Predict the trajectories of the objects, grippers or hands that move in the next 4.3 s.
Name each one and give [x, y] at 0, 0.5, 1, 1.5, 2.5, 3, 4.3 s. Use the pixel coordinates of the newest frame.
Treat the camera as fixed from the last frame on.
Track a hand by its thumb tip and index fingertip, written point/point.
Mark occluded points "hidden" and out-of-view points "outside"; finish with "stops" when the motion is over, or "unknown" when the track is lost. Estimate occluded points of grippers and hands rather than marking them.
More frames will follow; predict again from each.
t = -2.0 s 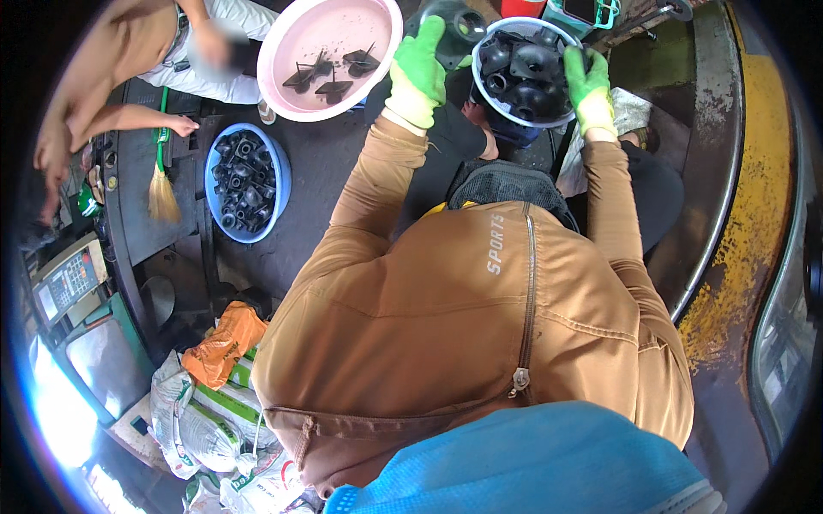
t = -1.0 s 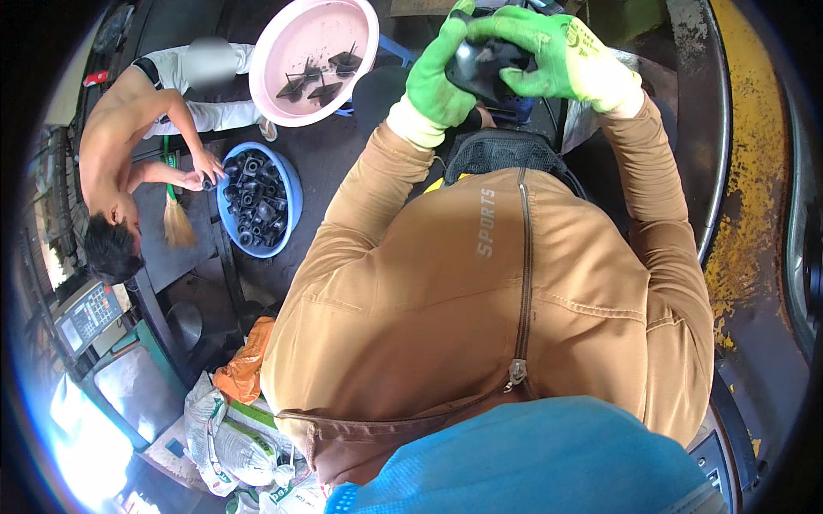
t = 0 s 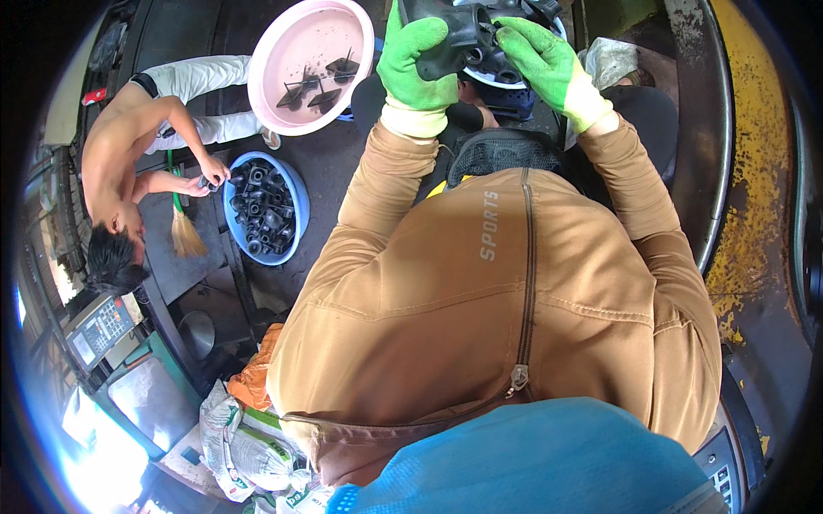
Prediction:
black flanged plastic elbow: [445, 36] [442, 17] [434, 20] [442, 44] [423, 19] [404, 59] [489, 45]
black flanged plastic elbow: [211, 181] [211, 181] [211, 181] [211, 181] [211, 181] [211, 181] [236, 133]
small trimming knife: [499, 31] [509, 81] [504, 69] [492, 39] [496, 75] [557, 77] [543, 98]
left hand: [431, 29]/outside [454, 33]/outside [472, 54]/outside [412, 33]/outside [435, 35]/outside [418, 63]/[374, 23] [244, 115]/[226, 138]
right hand: [499, 51]/[488, 26] [495, 43]/[479, 40] [500, 25]/[476, 39] [507, 45]/[491, 20] [481, 43]/[468, 45] outside [512, 29]/[508, 50]

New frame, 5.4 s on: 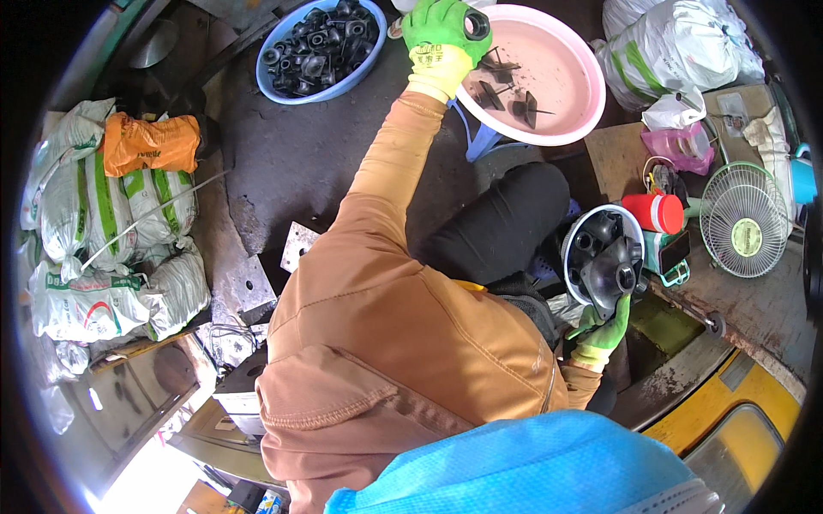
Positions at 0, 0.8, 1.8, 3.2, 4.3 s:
black flanged plastic elbow: [612, 274] [612, 222] [618, 268] [626, 289] [667, 331]
black flanged plastic elbow: [473, 26] [601, 284] hidden [659, 296] [652, 346]
small trimming knife: [581, 329] [575, 275] [621, 270] hidden hidden
yellow sliding machine door with window: [733, 450] [733, 450] [733, 450] [733, 450] [701, 498]
left hand: [487, 23]/[473, 7] [596, 263]/[609, 258] [609, 273]/[630, 257] [619, 297]/[647, 287] [656, 302]/[657, 322]
right hand: [627, 297]/[616, 287] [625, 249]/[621, 230] [615, 284]/[628, 268] [622, 285]/[634, 273] outside

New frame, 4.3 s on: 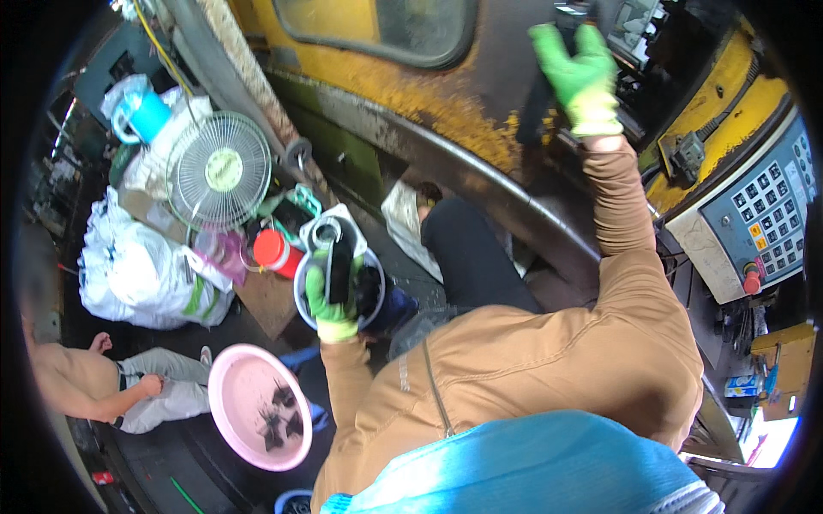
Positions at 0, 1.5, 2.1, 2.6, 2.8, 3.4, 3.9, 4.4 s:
black flanged plastic elbow: [327, 235] [354, 355] [351, 369] [355, 364] [355, 367] [355, 365] stops
black flanged plastic elbow: [337, 272] [351, 394] [346, 404] [347, 399] [349, 400] [346, 403] [350, 399] [350, 392]
black flanged plastic part: hidden [331, 262] [305, 269] [287, 274] [286, 326] [238, 393] stops
small trimming knife: hidden hidden [330, 257] [325, 254] [322, 252] [312, 247] hidden hidden
yellow sliding machine door with window: [386, 39] [269, 80] [248, 129] [248, 129] [248, 129] [248, 129] outside [248, 25]
left hand: [313, 278]/[329, 252] [335, 400]/[348, 374] [333, 412]/[350, 383] [333, 403]/[354, 377] [336, 404]/[352, 376] [328, 414]/[351, 385] [327, 404]/[347, 384] [329, 398]/[342, 378]
right hand: [536, 28]/[557, 20] [406, 13]/outside [299, 256]/[306, 260] [287, 269]/[290, 267] [277, 319]/[280, 315] [277, 218]/[282, 226] [336, 10]/[343, 6] [415, 40]/[416, 29]

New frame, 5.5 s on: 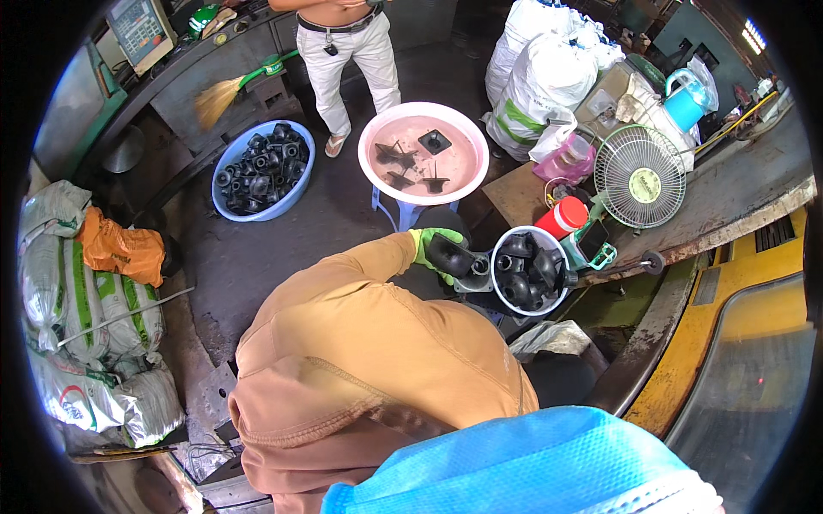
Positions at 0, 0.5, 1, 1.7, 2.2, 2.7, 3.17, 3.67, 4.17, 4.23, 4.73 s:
black flanged plastic elbow: [476, 272] [470, 267] [470, 269] [470, 269] [469, 269] [484, 252] [547, 225] [543, 228] [547, 256] [546, 272] [504, 259]
black flanged plastic elbow: [447, 254] [442, 249] [438, 250] [439, 252] [438, 250] [459, 242] [551, 173] [553, 188] [566, 220] [568, 231] [486, 249]
small trimming knife: hidden hidden hidden hidden hidden hidden outside outside [597, 446] [590, 429] [527, 295]
yellow sliding machine door with window: [743, 373] [740, 382] [732, 400] [742, 401] [740, 399] [738, 402] [712, 415] [699, 428] [704, 407] stops
left hand: [449, 262]/[460, 260] [438, 272]/[450, 255] [440, 259]/[450, 255] [435, 241]/[450, 247] [435, 248]/[447, 255] [465, 255]/[475, 244] [552, 230]/[551, 204] [554, 241]/[554, 208] [547, 275]/[553, 244] [546, 286]/[554, 252] [500, 230]/[510, 237]
right hand: outside/[683, 508] outside/[670, 512] outside outside outside outside outside outside [641, 369]/[637, 356] [597, 324]/[596, 310] [531, 255]/[527, 241]

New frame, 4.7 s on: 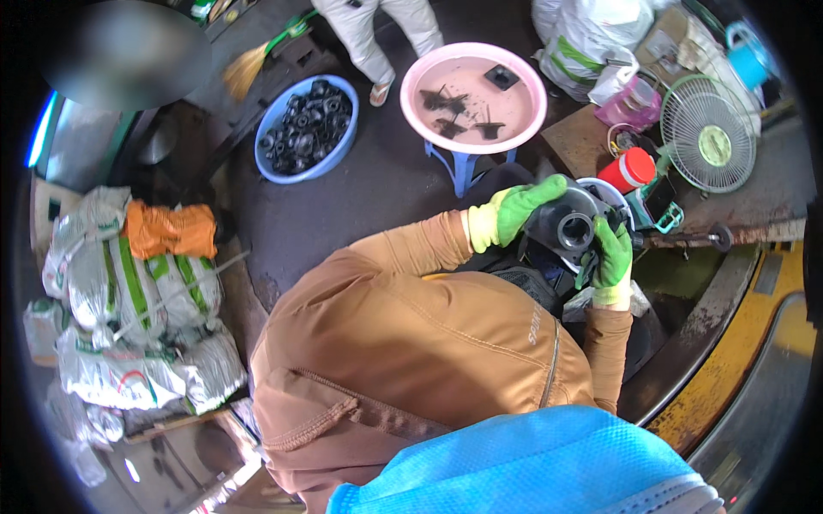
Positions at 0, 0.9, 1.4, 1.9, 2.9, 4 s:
black flanged plastic elbow: [566, 225] [491, 141] [546, 158] [550, 161] [540, 121] [498, 111]
black flanged plastic elbow: [545, 213] [467, 128] [516, 130] [514, 132] hidden [467, 95]
small trimming knife: [589, 267] [541, 169] [565, 173] [564, 174] [551, 240] hidden
left hand: [562, 194]/[572, 200] [479, 133]/[489, 122] [537, 165]/[549, 135] [538, 160]/[542, 132] [556, 167]/[559, 156] [489, 132]/[477, 94]
right hand: [595, 222]/[591, 204] [550, 189]/[551, 167] [568, 191]/[574, 171] [564, 192]/[571, 178] [572, 188]/[560, 193] [607, 199]/[602, 182]

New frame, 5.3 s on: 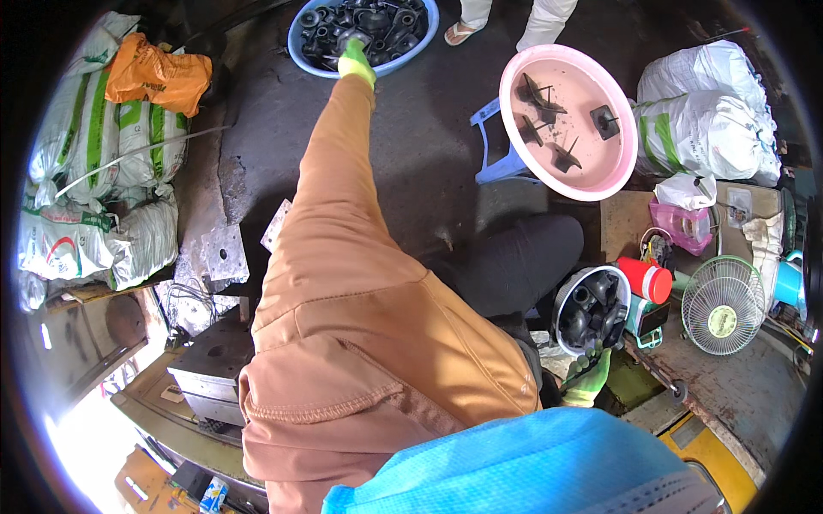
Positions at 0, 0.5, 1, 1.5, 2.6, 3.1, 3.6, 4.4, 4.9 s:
black flanged plastic elbow: hidden [563, 219] [585, 334] [602, 331] [474, 170] [360, 87] hidden hidden hidden
small trimming knife: hidden hidden hidden [598, 324] [589, 358] [629, 361] [646, 456] [609, 409] [596, 377]
black flanged plastic elbow: hidden hidden hidden hidden hidden hidden hidden [601, 313] [623, 353]
left hand: [357, 40]/[363, 46] [540, 213]/[561, 178] [583, 347]/[618, 341] [594, 339]/[609, 337] [476, 172]/[477, 155] [344, 78]/[352, 79] [438, 89]/[447, 87] [615, 318]/[616, 312] [628, 348]/[635, 334]
right hand: [610, 351]/[600, 342] [609, 329]/[606, 314] [603, 343]/[600, 324] [587, 340]/[601, 328] [619, 347]/[615, 327] [652, 354]/[647, 339] [670, 460]/[679, 442] [630, 411]/[632, 392] [630, 368]/[633, 355]

